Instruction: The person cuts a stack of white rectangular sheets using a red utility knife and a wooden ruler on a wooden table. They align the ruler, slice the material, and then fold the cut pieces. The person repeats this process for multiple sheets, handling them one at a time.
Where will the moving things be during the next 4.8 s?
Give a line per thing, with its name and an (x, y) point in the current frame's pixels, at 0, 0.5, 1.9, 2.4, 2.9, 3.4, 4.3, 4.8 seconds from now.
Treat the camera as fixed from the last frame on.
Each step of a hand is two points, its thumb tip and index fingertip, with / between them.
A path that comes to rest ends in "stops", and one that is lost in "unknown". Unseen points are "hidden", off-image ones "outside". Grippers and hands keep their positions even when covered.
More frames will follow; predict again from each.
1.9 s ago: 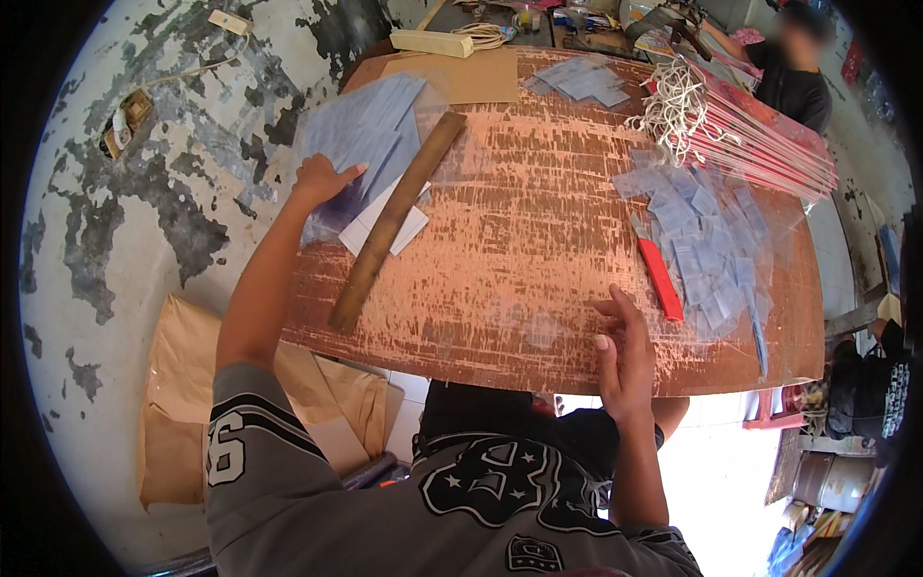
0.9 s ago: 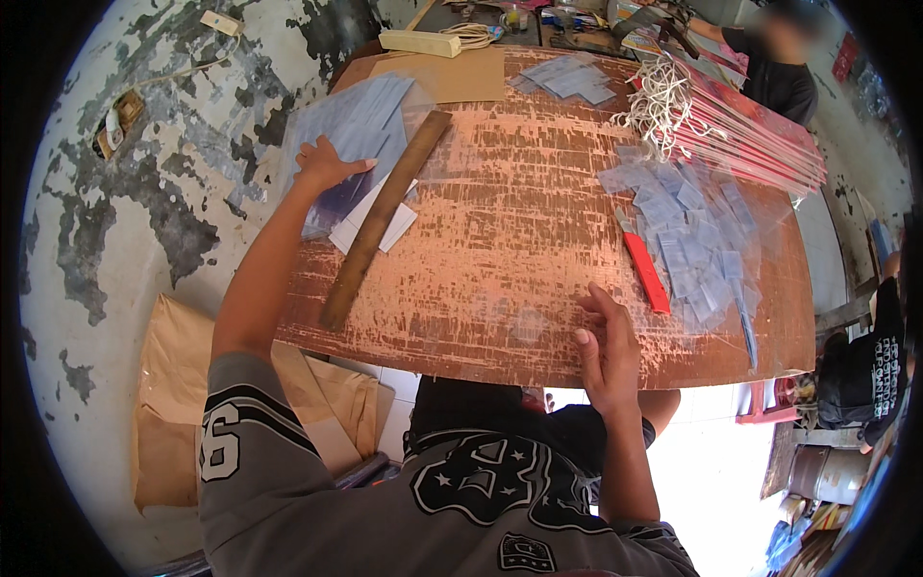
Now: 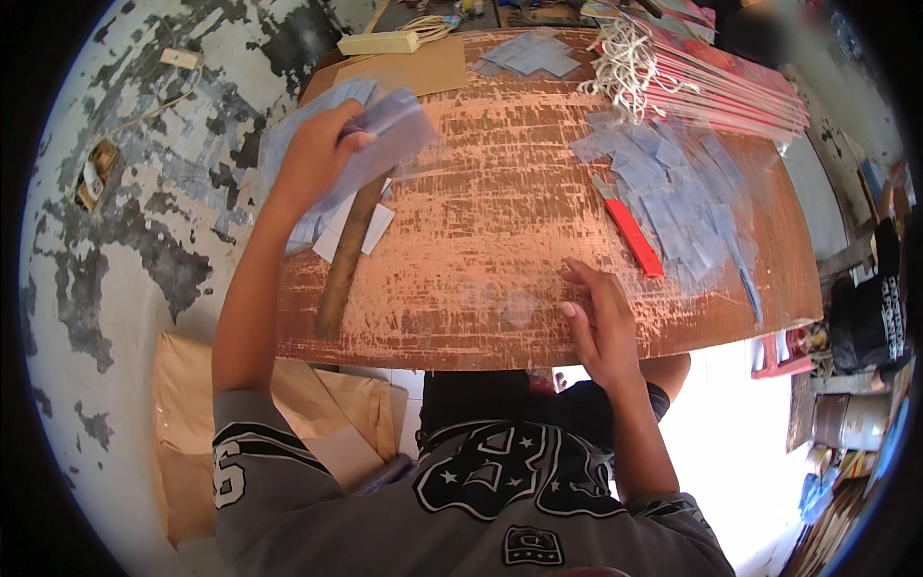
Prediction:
stack of translucent plastic sheets: (361, 153) (486, 224) (484, 224) (478, 228) (480, 243) (479, 266) (483, 272) (484, 272)
left hand: (364, 139)/(359, 120) (494, 226)/(498, 210) (495, 223)/(492, 210) (494, 223)/(485, 211) (488, 227)/(478, 216) (490, 241)/(478, 239) (512, 246)/(523, 222) (511, 252)/(541, 202)
right hand: (562, 305)/(574, 263) (555, 272)/(593, 225) (526, 266)/(580, 213) (525, 268)/(573, 212) (543, 252)/(540, 235) (551, 257)/(545, 259) (559, 264)/(545, 261) (559, 263)/(544, 257)

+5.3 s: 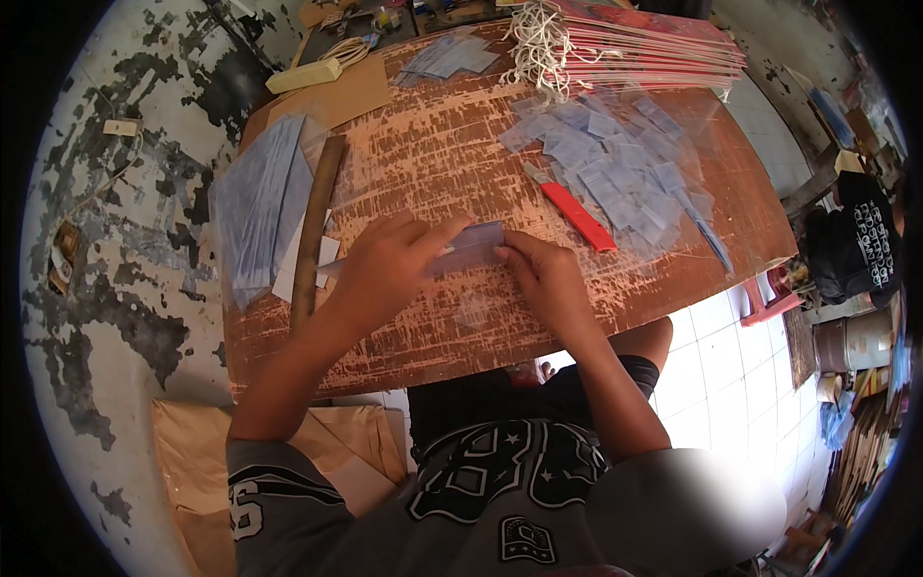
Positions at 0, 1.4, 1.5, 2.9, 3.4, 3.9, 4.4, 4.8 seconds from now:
stack of translucent plastic sheets: (415, 257) (414, 261) (414, 259) (412, 265) (417, 264) (385, 218) (436, 177) (448, 193)
left hand: (442, 255)/(467, 215) (440, 268)/(484, 219) (441, 267)/(484, 216) (332, 276)/(322, 276) (305, 249)/(328, 247) (374, 258)/(337, 215) (422, 215)/(410, 170) (433, 235)/(435, 211)
right hand: (500, 253)/(499, 238) (495, 272)/(512, 219) (494, 268)/(510, 219) (491, 250)/(506, 259) (498, 246)/(492, 260) (466, 262)/(454, 254) (481, 203)/(477, 186) (492, 216)/(492, 212)

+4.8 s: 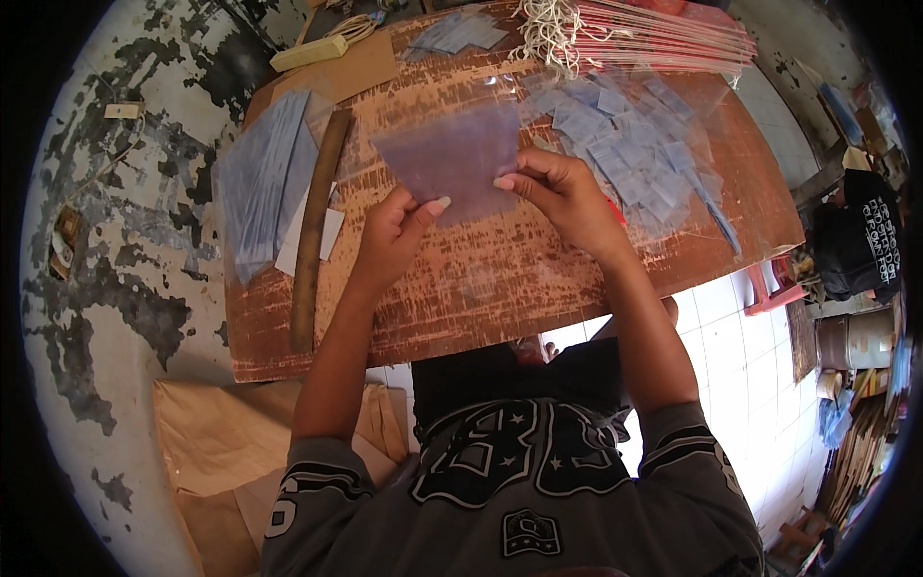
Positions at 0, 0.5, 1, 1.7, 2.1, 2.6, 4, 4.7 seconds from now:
stack of translucent plastic sheets: (456, 163) (483, 154) (473, 234) (472, 244) stops
left hand: (440, 206)/(442, 182) (436, 203)/(434, 204) (415, 244)/(407, 242) (426, 245)/(414, 239) (427, 241)/(420, 234) (376, 268)/(378, 271) (430, 339)/(421, 301) (432, 341)/(422, 299)
right hand: (501, 186)/(500, 183) (505, 179)/(498, 176) (505, 277)/(492, 276) (512, 275)/(495, 254) (521, 271)/(497, 255) (513, 273)/(498, 243) (443, 280)/(439, 244) (443, 281)/(438, 243)

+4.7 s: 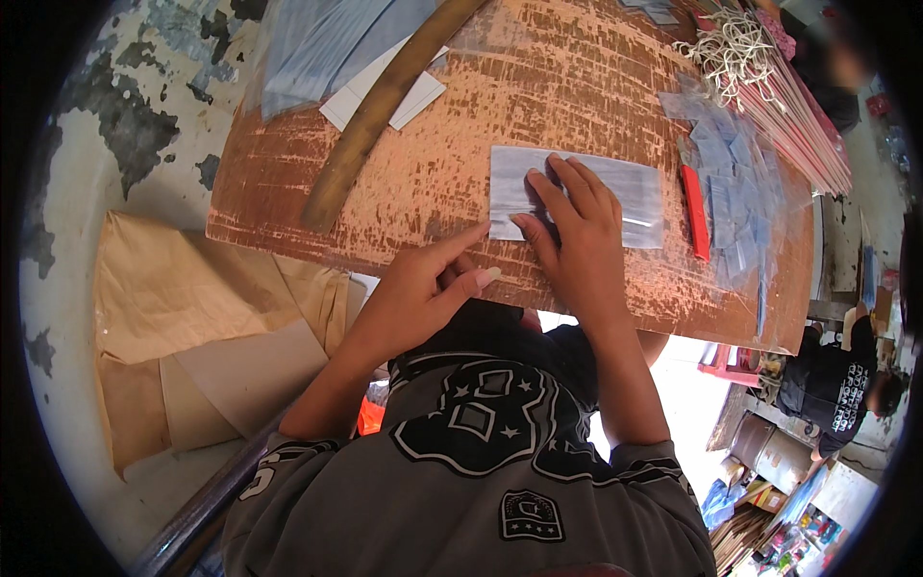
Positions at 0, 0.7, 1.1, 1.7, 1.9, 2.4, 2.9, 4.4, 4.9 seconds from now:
small clear plastic scrap: hidden hidden (567, 250) (567, 250) (567, 250) (567, 250) (567, 250) (652, 261) (698, 261)
left hand: (486, 279)/(489, 225) (476, 276)/(480, 227) (474, 262)/(468, 207) (491, 255)/(478, 199) (493, 257)/(479, 198) (494, 259)/(481, 199) (488, 255)/(478, 199) (483, 256)/(469, 198) (479, 260)/(467, 201)
right hand: (522, 218)/(537, 177) (523, 218)/(542, 174) (592, 231)/(605, 203) (617, 229)/(626, 206) (618, 229)/(625, 206) (619, 229)/(626, 206) (635, 236)/(644, 208) (622, 317)/(647, 278) (673, 303)/(695, 282)

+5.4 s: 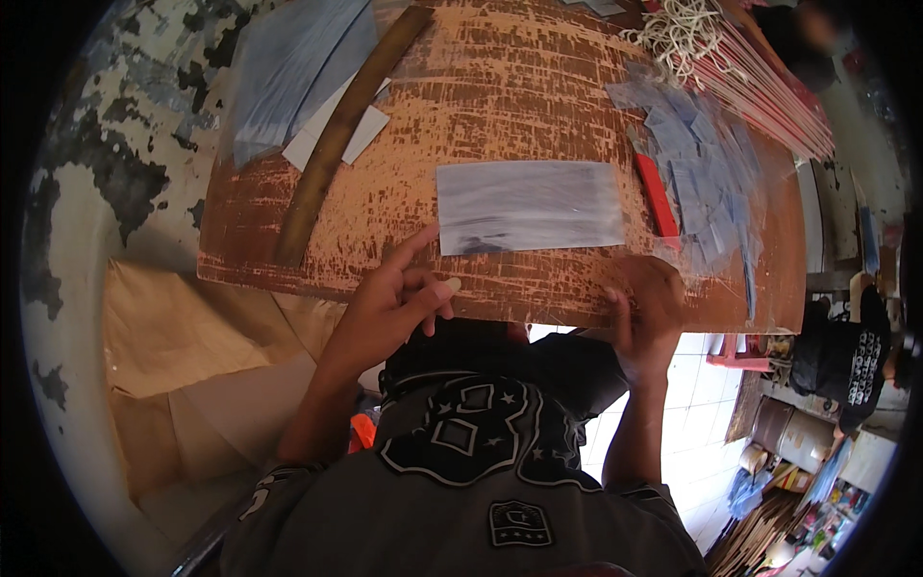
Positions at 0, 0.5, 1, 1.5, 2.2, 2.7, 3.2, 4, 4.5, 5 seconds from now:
left hand: (448, 287)/(433, 231) (451, 291)/(437, 234) (453, 283)/(431, 218) (455, 283)/(441, 220) (446, 270)/(437, 222) (440, 279)/(431, 228) (431, 298)/(431, 247) (433, 297)/(430, 250) (423, 287)/(431, 249) (421, 299)/(431, 261)
right hand: (606, 291)/(620, 261) (513, 267)/(530, 214) (506, 258)/(524, 202) (501, 259)/(523, 208) unknown

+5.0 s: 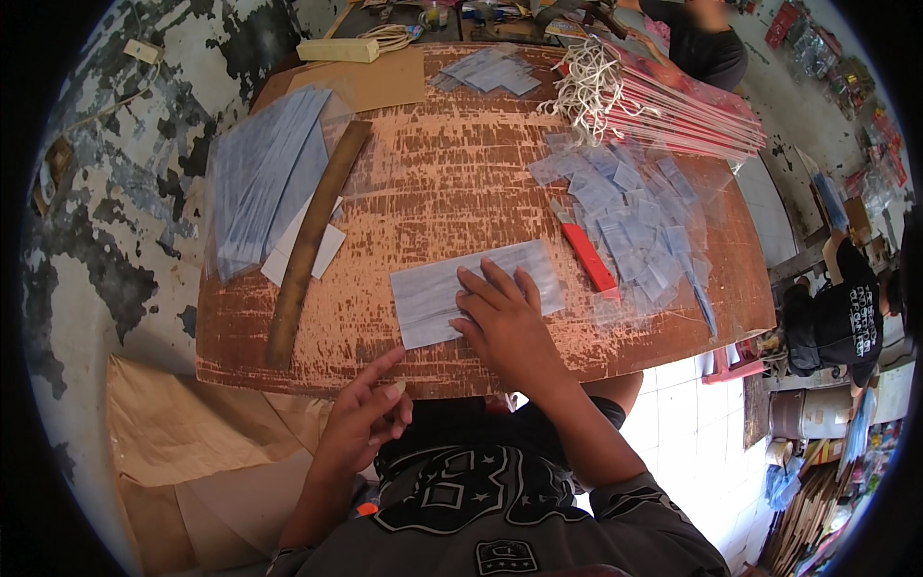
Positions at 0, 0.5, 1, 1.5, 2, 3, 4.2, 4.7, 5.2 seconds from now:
long brown ruler: (310, 239) (310, 239) (310, 239) (310, 239) (310, 239) (318, 231) (370, 218) (369, 229) (369, 229)
left hand: (394, 388)/(400, 354) (399, 382)/(392, 340) (407, 384)/(400, 339) (402, 388)/(401, 352) (393, 389)/(398, 401) (299, 321)/(273, 310) (319, 274)/(313, 291) (303, 252)/(272, 238) (308, 251)/(278, 238)
right hand: (458, 325)/(462, 299) (459, 324)/(461, 299) (458, 323)/(462, 301) (458, 323)/(462, 301) (460, 317)/(465, 299) (489, 308)/(482, 278) (543, 325)/(537, 304) (542, 328)/(536, 306) (545, 328)/(543, 301)

